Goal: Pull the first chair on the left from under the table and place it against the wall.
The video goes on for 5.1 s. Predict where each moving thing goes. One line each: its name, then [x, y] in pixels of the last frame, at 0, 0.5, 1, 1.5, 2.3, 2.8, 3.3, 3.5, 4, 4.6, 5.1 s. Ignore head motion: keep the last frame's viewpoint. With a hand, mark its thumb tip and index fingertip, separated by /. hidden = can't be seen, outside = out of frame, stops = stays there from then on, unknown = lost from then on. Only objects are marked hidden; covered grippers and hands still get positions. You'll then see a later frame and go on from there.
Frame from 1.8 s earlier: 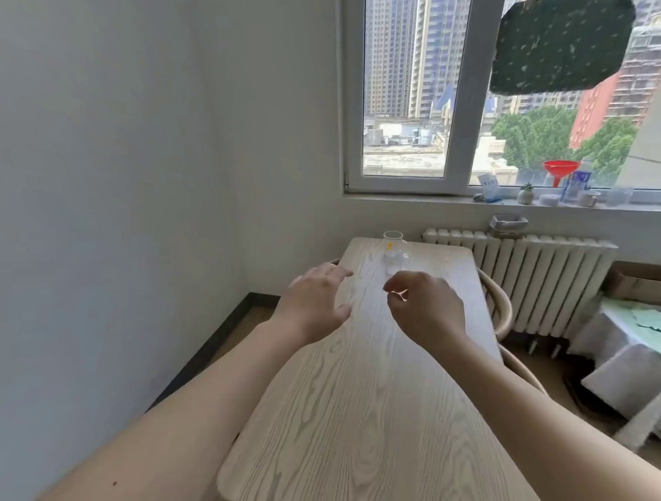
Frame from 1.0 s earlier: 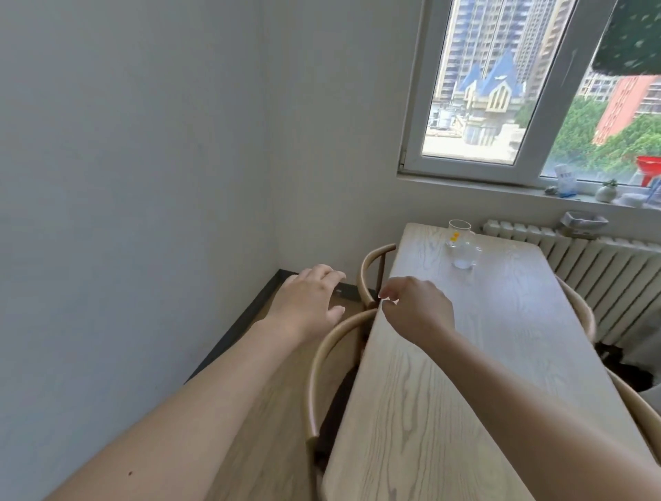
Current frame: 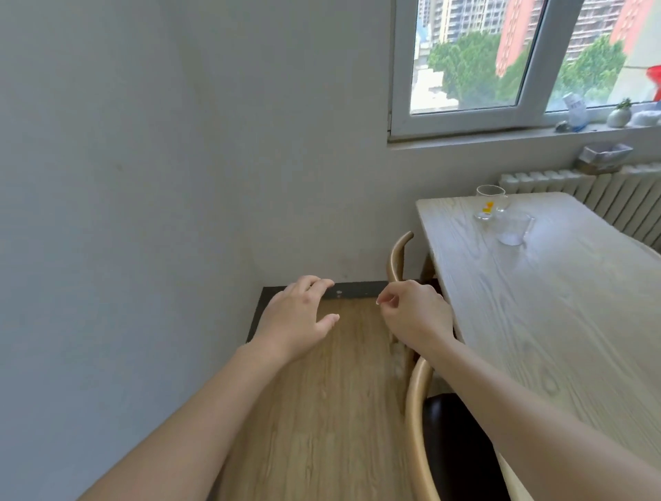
wooden chair with dark brown seat: [408, 271] [408, 271] [408, 271] [409, 270] [413, 291] [406, 287] [371, 270] [352, 265] [298, 270] [272, 278] [264, 285]
left hand: [339, 308]/[333, 276] [361, 245]/[359, 225] [374, 227]/[374, 217] [393, 260]/[380, 257] [402, 278]/[395, 281] [393, 268]/[390, 269] [351, 250]/[349, 252] [330, 244]/[327, 249] [275, 241]/[271, 245] [239, 246]/[236, 247] [228, 248]/[224, 249]
right hand: [387, 295]/[377, 298] [403, 243]/[395, 247] [402, 225]/[399, 223] [408, 252]/[408, 251] [414, 270]/[411, 269] [409, 264]/[405, 263] [369, 250]/[364, 249] [349, 241]/[343, 242] [289, 233]/[284, 235] [256, 232]/[253, 235] [246, 235]/[242, 239]

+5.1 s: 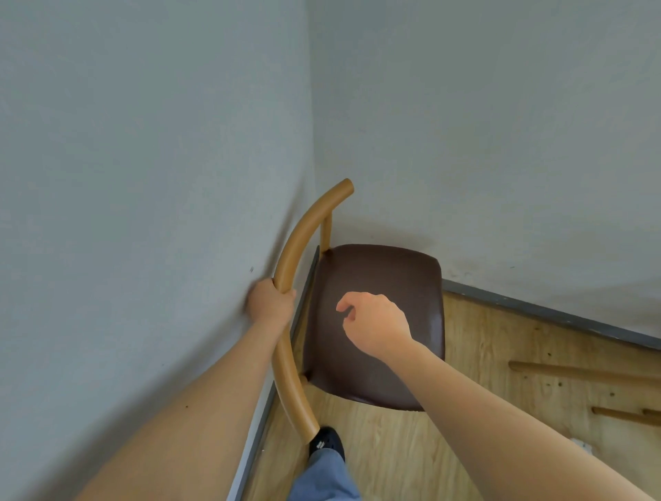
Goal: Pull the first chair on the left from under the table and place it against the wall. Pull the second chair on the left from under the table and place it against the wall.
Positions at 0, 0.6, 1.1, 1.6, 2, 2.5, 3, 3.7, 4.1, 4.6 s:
wooden chair with dark brown seat: [341, 325] [349, 321] [362, 326] stops
left hand: [294, 287]/[285, 290] [279, 277]/[278, 266] [424, 321]/[434, 294] outside outside unknown
right hand: [352, 312]/[337, 303] [385, 322]/[370, 310] [476, 368]/[454, 353] outside outside unknown

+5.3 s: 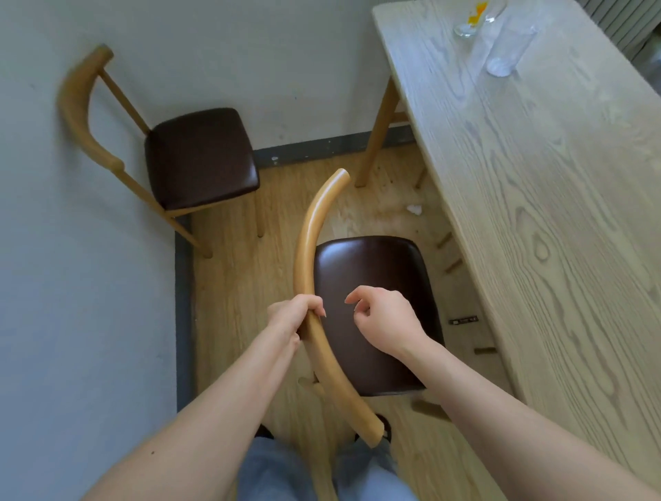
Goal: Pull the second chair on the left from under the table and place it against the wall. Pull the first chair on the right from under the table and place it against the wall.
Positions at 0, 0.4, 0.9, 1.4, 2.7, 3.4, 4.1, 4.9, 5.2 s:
wooden chair with dark brown seat: [356, 310] [295, 307] [245, 312] [217, 319] [203, 327] [221, 303] [221, 303] [221, 303] hidden
left hand: [323, 315]/[316, 309] [223, 312]/[215, 306] [140, 316]/[144, 312] [80, 328]/[91, 325] [64, 365]/[62, 362] [95, 338]/[103, 320] [264, 322]/[278, 298] outside outside
right hand: [359, 306]/[345, 297] [243, 297]/[230, 292] [168, 306]/[157, 300] [118, 305]/[110, 301] [107, 328]/[104, 327] [134, 328]/[128, 326] [312, 343]/[299, 333] outside outside

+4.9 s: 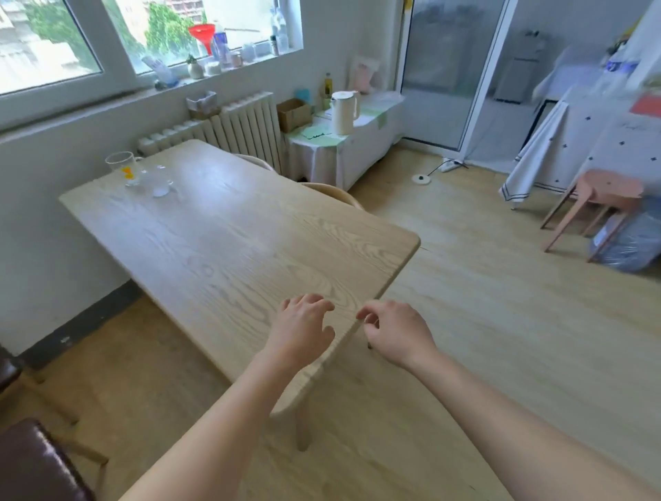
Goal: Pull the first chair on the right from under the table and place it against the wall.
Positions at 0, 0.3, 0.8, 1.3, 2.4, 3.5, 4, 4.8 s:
wooden chair with dark brown seat: [333, 194] [333, 194] [333, 194] [333, 194] [338, 200] [369, 174] [395, 166] [495, 179]
left hand: [333, 322]/[334, 300] [375, 272]/[374, 251] [372, 185]/[370, 171] [351, 181]/[348, 168] [337, 188]/[334, 178] [340, 168]/[338, 155] [357, 165]/[354, 161] [450, 172]/[449, 169]
right hand: [369, 321]/[355, 316] [409, 270]/[395, 266] [402, 172]/[392, 175] [370, 178]/[363, 177] [349, 206]/[346, 210] [379, 175]/[369, 176] [410, 156]/[394, 155] [508, 163]/[489, 163]

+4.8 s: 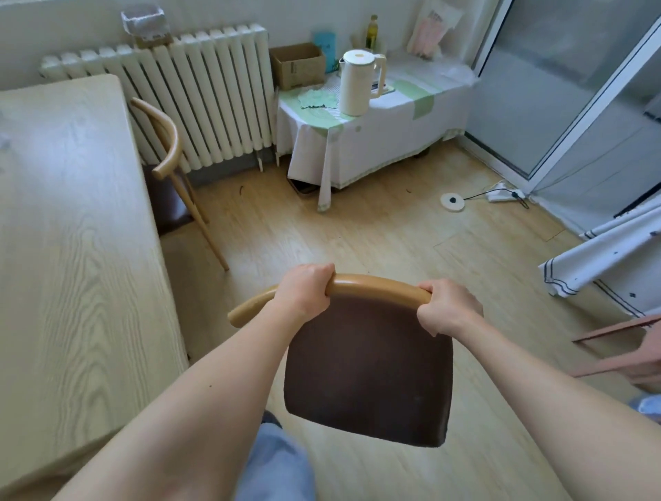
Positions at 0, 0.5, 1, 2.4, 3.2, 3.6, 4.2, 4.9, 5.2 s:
wooden chair with dark brown seat: [369, 356] outside outside outside outside outside outside outside outside
left hand: [321, 290]/[329, 279] [303, 439]/[309, 420] outside unknown
right hand: [431, 324]/[408, 300] [449, 451]/[411, 419] outside outside outside outside outside outside outside

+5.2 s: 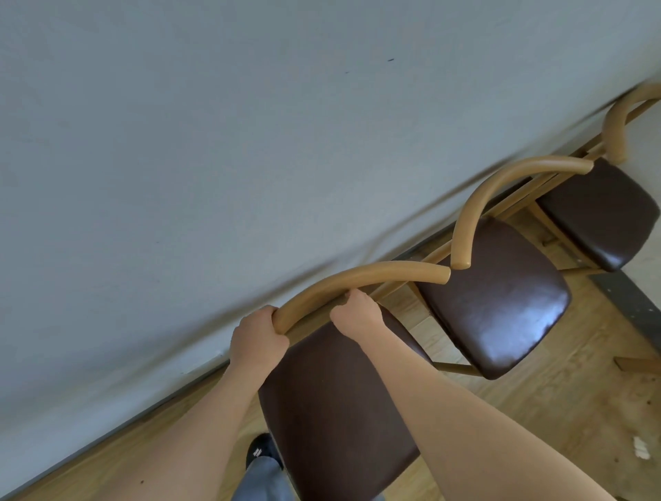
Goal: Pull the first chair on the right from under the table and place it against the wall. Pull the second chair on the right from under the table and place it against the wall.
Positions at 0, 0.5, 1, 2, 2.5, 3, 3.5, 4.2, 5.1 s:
wooden chair with dark brown seat: [339, 393] [329, 391] [350, 419] [350, 419] hidden hidden hidden hidden hidden
left hand: [278, 338]/[285, 318] [273, 321]/[272, 307] [353, 318]/[369, 292] unknown
right hand: [340, 311]/[348, 296] [336, 307]/[335, 291] [408, 344]/[396, 310] unknown

